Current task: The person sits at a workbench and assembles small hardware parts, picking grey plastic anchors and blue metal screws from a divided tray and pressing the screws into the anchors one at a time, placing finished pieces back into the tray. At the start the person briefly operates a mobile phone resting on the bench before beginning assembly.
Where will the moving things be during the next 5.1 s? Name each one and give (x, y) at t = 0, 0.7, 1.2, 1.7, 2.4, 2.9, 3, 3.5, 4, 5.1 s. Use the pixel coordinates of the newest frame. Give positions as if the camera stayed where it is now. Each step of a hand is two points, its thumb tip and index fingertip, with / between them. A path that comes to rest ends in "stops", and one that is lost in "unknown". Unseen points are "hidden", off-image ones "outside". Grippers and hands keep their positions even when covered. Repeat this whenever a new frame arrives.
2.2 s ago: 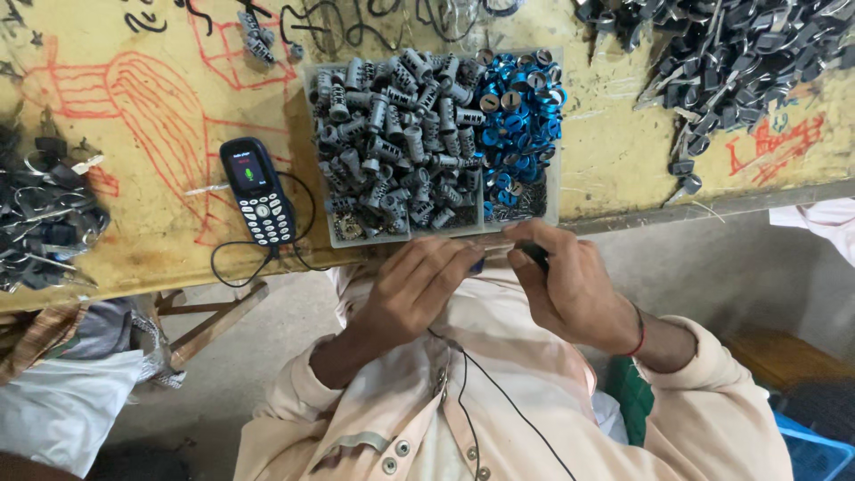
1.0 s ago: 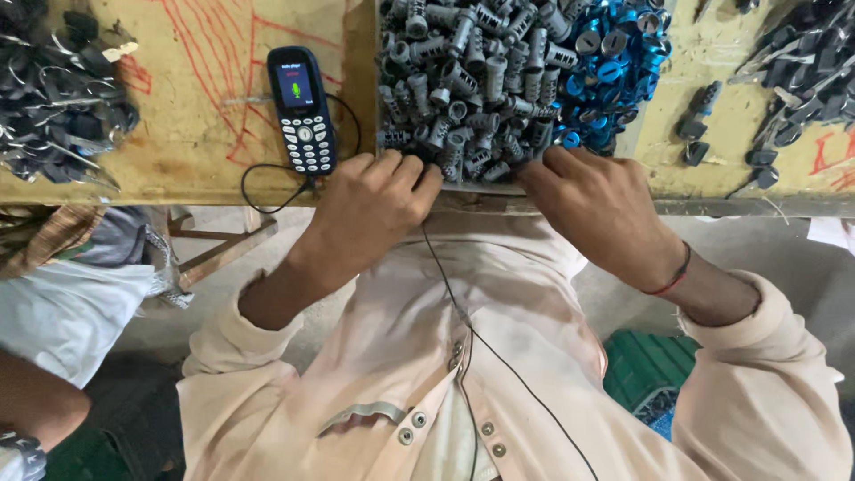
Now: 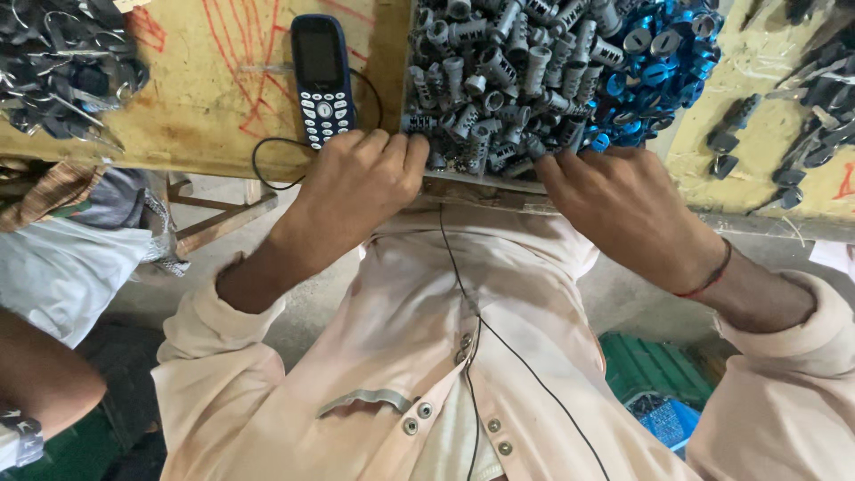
tiny metal insert with spring: hidden hidden (473, 178) (544, 200) (546, 235) (550, 210) (550, 206) (576, 203) (562, 208) (540, 233)
left hand: (391, 166)/(396, 166) (399, 175)/(413, 157) (472, 190)/(468, 168) (530, 212)/(543, 179) (531, 238)/(537, 232) (538, 220)/(540, 210) (538, 218)/(540, 204) (567, 211)/(569, 195) (549, 209)/(555, 202) (528, 240)/(531, 230)
right hand: (574, 190)/(562, 171) (553, 188)/(561, 180) (564, 186)/(571, 180) (554, 204)/(564, 195) (567, 239)/(578, 215) (637, 184)/(643, 181) (631, 188)/(636, 178) (596, 202)/(610, 196) (565, 217)/(577, 211) (535, 244)/(547, 233)

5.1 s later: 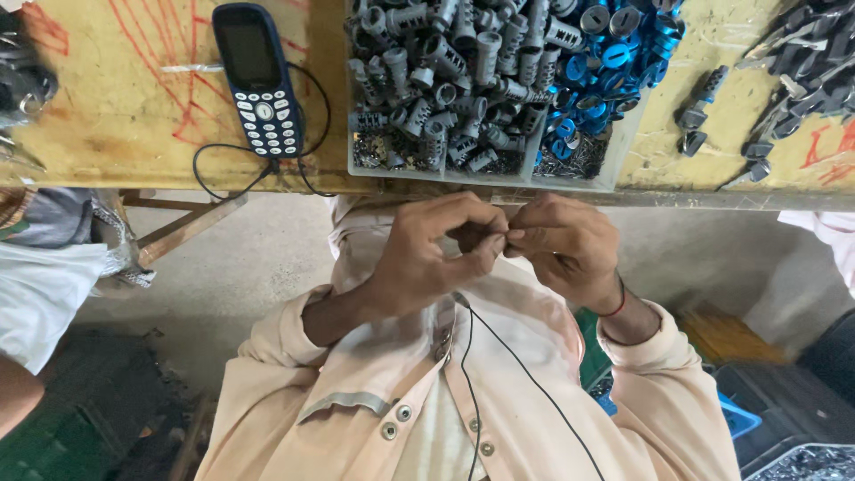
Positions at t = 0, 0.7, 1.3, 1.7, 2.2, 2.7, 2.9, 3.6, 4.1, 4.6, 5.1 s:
black-headed keys on a ring with a lock cylinder: (693, 118) (693, 118) (693, 118) (693, 118) (693, 118) (693, 118) (693, 118) (693, 118) (687, 128) (576, 190) (611, 201)
grey slotted cylinder: hidden hidden hidden (515, 212) (517, 227) (513, 239) (520, 225) (505, 231) (516, 238) (526, 229) (513, 238)
blue metal cap: hidden hidden hidden hidden hidden (577, 152) (577, 191) (512, 228) (523, 241) (535, 230) (521, 240)
tiny metal insert with spring: (506, 234) (496, 245) (508, 236) (500, 211) hidden hidden hidden hidden hidden hidden hidden
left hand: (494, 243)/(497, 232) (480, 251)/(489, 239) (491, 239)/(498, 231) (496, 221)/(490, 216) (507, 232)/(503, 211) (509, 257)/(513, 244) (496, 248)/(512, 235) (498, 251)/(504, 232) (523, 243)/(533, 220) (524, 238)/(537, 210) (510, 246)/(524, 220)
right hand: (504, 243)/(513, 234) (502, 245)/(515, 231) (525, 223)/(514, 194) (527, 207)/(518, 191) (513, 229)/(525, 188) (584, 148)/(594, 151) (583, 199)/(587, 167) (529, 231)/(542, 208) (684, 175)/(713, 160) (579, 216)/(625, 204) (650, 237)/(621, 203)

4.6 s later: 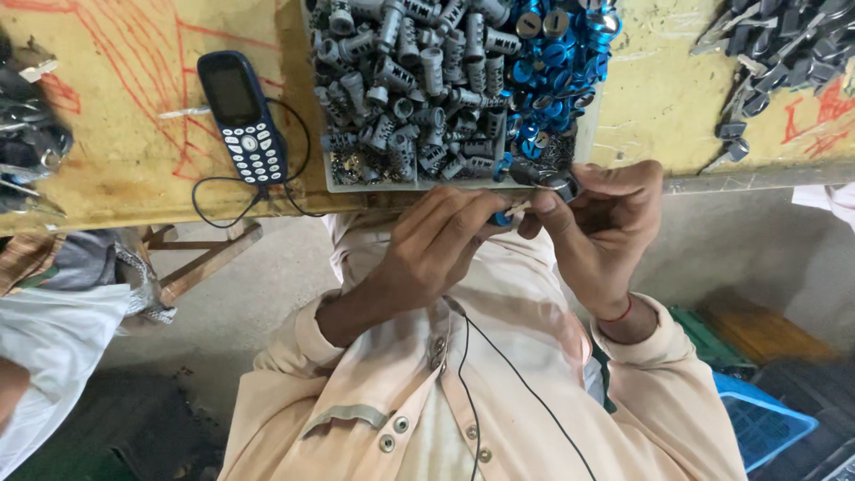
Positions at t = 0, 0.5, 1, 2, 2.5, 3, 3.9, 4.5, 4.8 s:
black-headed keys on a ring with a lock cylinder: (545, 179) (572, 183) (538, 203) (600, 164) (590, 153) (568, 145) (508, 179) hidden hidden
grey slotted cylinder: (492, 218) (478, 227) (471, 225) (455, 221) (464, 205) hidden hidden hidden hidden
blue metal cap: (501, 218) (486, 228) (488, 228) (463, 221) (474, 204) (511, 198) hidden hidden hidden
left hand: (494, 228)/(497, 196) (479, 237)/(483, 206) (465, 235)/(474, 202) (464, 233)/(452, 201) (463, 223)/(468, 189) (502, 219)/(499, 193) (498, 216)/(494, 192) (442, 258)/(430, 251) (361, 181)/(353, 175)
right hand: (547, 202)/(589, 185) (610, 211)/(580, 182) (529, 222)/(581, 207) (597, 174)/(615, 147) (591, 182)/(626, 126) (570, 168)/(601, 159) (491, 239)/(506, 194) (569, 112)/(611, 60) (508, 307)/(482, 293)

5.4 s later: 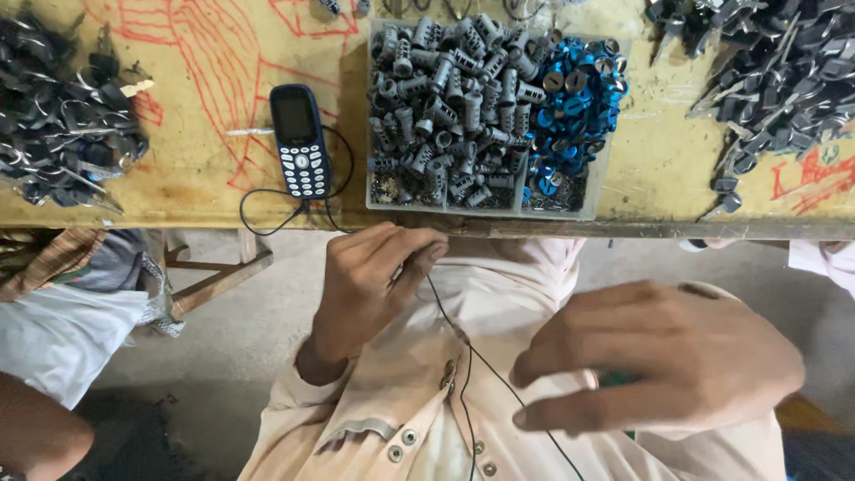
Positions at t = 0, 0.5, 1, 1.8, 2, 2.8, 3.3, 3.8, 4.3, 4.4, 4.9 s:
left hand: (441, 247)/(433, 238) (459, 272)/(454, 261) (467, 267)/(460, 254) (415, 222)/(411, 204) (422, 224)/(415, 209) (419, 219)/(413, 207) (372, 213)/(385, 199) (390, 192)/(391, 187) (404, 198)/(399, 183) (393, 199)/(398, 178) (482, 203)/(494, 184)
right hand: (598, 453)/(553, 442) outside/(677, 476) (675, 427)/(665, 403) (609, 433)/(573, 433) (595, 427)/(556, 431) (614, 422)/(614, 426) (526, 211)/(523, 203) (522, 191)/(512, 183) (510, 192)/(516, 181) (512, 194)/(516, 182) (533, 199)/(526, 196)

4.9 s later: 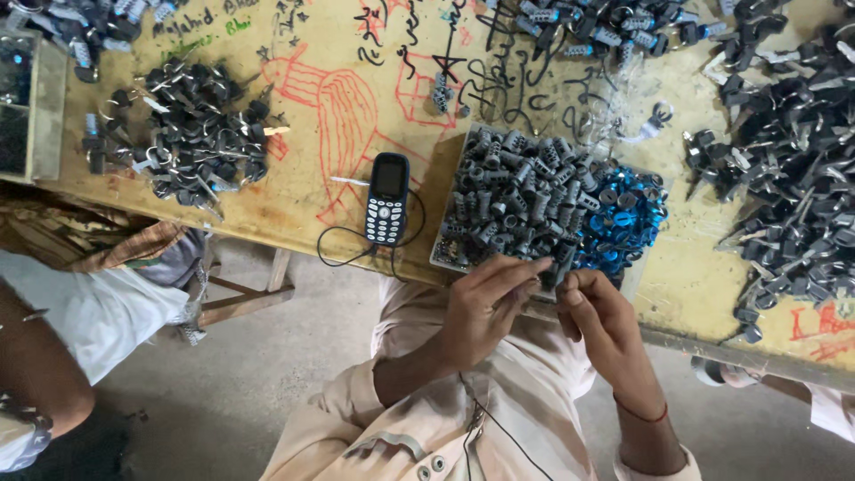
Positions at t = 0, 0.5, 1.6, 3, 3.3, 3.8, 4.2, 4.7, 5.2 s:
tiny metal insert with spring: hidden (561, 294) (553, 307) (548, 300) (545, 312) (551, 317) (560, 318) (546, 323) (539, 347)
left hand: (529, 289)/(542, 276) (544, 298)/(564, 283) (542, 311)/(548, 307) (536, 306)/(539, 294) (539, 313)/(538, 305) (546, 321)/(546, 313) (549, 315)/(557, 311) (539, 329)/(543, 322) (532, 349)/(538, 348)
right hand: (571, 296)/(564, 292) (564, 297)/(550, 298) (561, 312)/(564, 295) (561, 300)/(564, 281) (611, 308)/(618, 302) (621, 305)/(622, 297) (567, 327)/(579, 321) (553, 333)/(551, 324) (555, 306)/(550, 289)

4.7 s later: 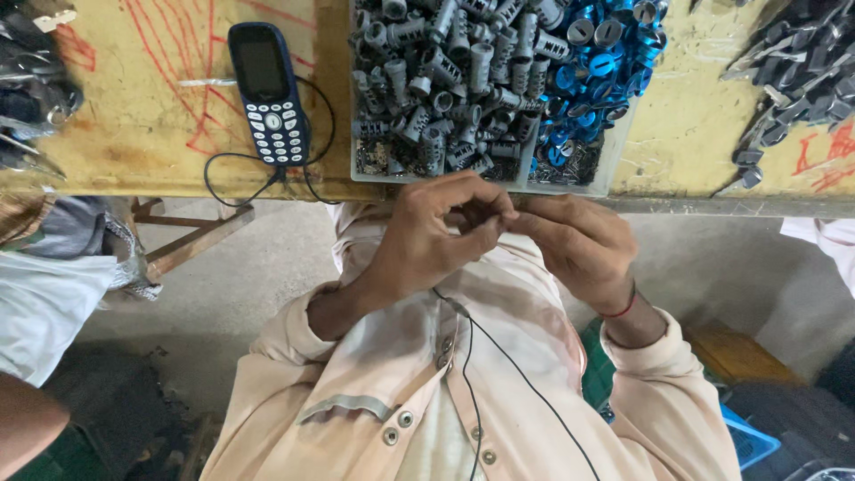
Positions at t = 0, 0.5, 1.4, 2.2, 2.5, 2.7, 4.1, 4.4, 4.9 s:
grey slotted cylinder: hidden hidden (512, 202) (512, 218) (507, 230) (515, 236) (524, 239) (527, 242) (527, 223)
blue metal cap: hidden hidden hidden hidden hidden hidden hidden (562, 142) (539, 220)
tiny metal insert with spring: (509, 218) (505, 246) (499, 202) hidden hidden hidden hidden hidden hidden
left hand: (501, 229)/(506, 217) (497, 250)/(504, 245) (488, 209)/(492, 207) (503, 230)/(502, 203) (498, 243)/(498, 225) (509, 246)/(509, 229) (514, 249)/(519, 239) (517, 251)/(523, 240) (495, 245)/(523, 225)
right hand: (520, 227)/(515, 220) (519, 194)/(510, 175) (528, 196)/(516, 181) (512, 224)/(521, 189) (566, 168)/(575, 158) (557, 155)/(570, 150) (575, 154)/(582, 152) (574, 154)/(577, 151) (559, 220)/(553, 210)

